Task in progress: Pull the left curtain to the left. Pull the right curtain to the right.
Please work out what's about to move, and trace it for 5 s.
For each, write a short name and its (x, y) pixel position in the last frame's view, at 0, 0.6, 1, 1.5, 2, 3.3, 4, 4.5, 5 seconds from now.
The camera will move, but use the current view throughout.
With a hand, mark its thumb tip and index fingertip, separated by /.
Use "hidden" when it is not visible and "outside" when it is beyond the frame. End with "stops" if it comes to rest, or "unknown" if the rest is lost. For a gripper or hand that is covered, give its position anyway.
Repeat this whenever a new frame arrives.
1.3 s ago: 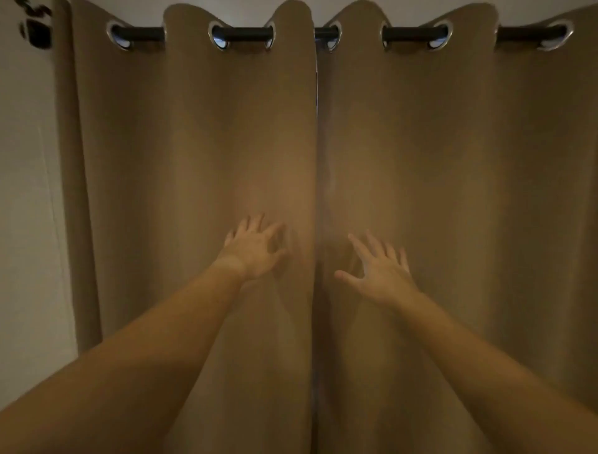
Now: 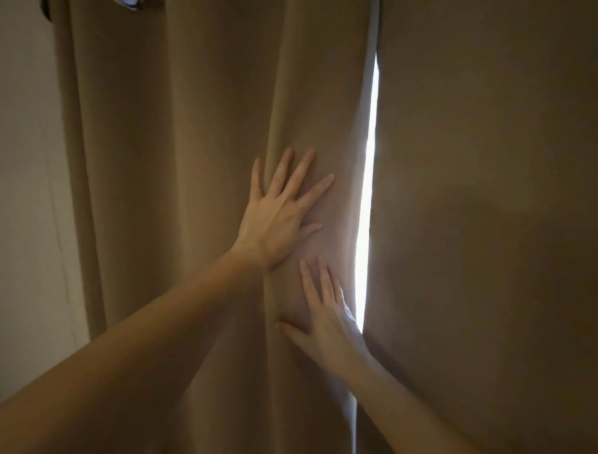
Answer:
brown grommet curtain panel: (222, 225) (192, 217) (162, 209) (134, 209) (115, 212) (129, 241) (150, 254) (150, 254) hidden
brown grommet curtain panel: (486, 225) (486, 225) (486, 225) (486, 225) (486, 225) (486, 225) (486, 225) (486, 225) (580, 262)
left hand: (324, 219)/(330, 167) (238, 209)/(241, 166) (187, 205)/(186, 165) (130, 206)/(126, 169) (106, 202)/(100, 168) (115, 213)/(114, 185) (205, 234)/(205, 201) (317, 239)/(321, 201) (412, 203)/(416, 155)
right hand: (277, 320)/(309, 259) (200, 298)/(225, 246) (150, 288)/(174, 239) (93, 282)/(122, 235) (77, 276)/(99, 235) (101, 304)/(117, 263) (216, 323)/(228, 282) (307, 336)/(320, 289) (377, 315)/(387, 268)

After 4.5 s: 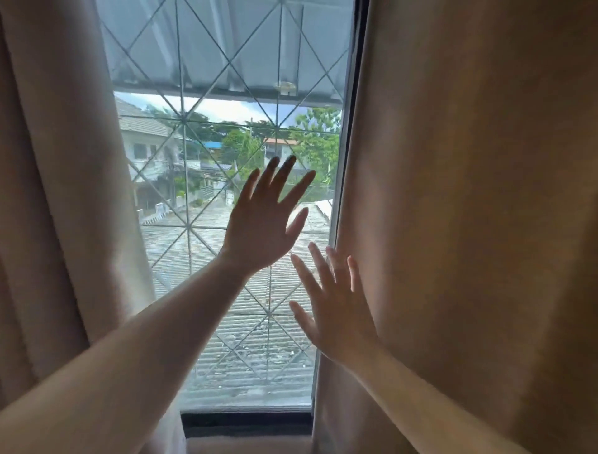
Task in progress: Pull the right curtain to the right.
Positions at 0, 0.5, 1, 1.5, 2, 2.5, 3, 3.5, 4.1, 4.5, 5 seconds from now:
brown grommet curtain panel: (472, 225) (501, 211) (496, 215) (553, 219) outside outside outside outside outside outside outside
left hand: (306, 203)/(310, 162) (394, 169)/(403, 124) (431, 169)/(435, 121) (504, 174)/(507, 128) (597, 183)/outside outside outside outside outside outside outside
right hand: (294, 300)/(302, 253) (354, 271)/(364, 229) (387, 267)/(401, 231) (450, 266)/(466, 232) (539, 270)/(552, 235) (583, 266)/outside outside outside outside outside outside

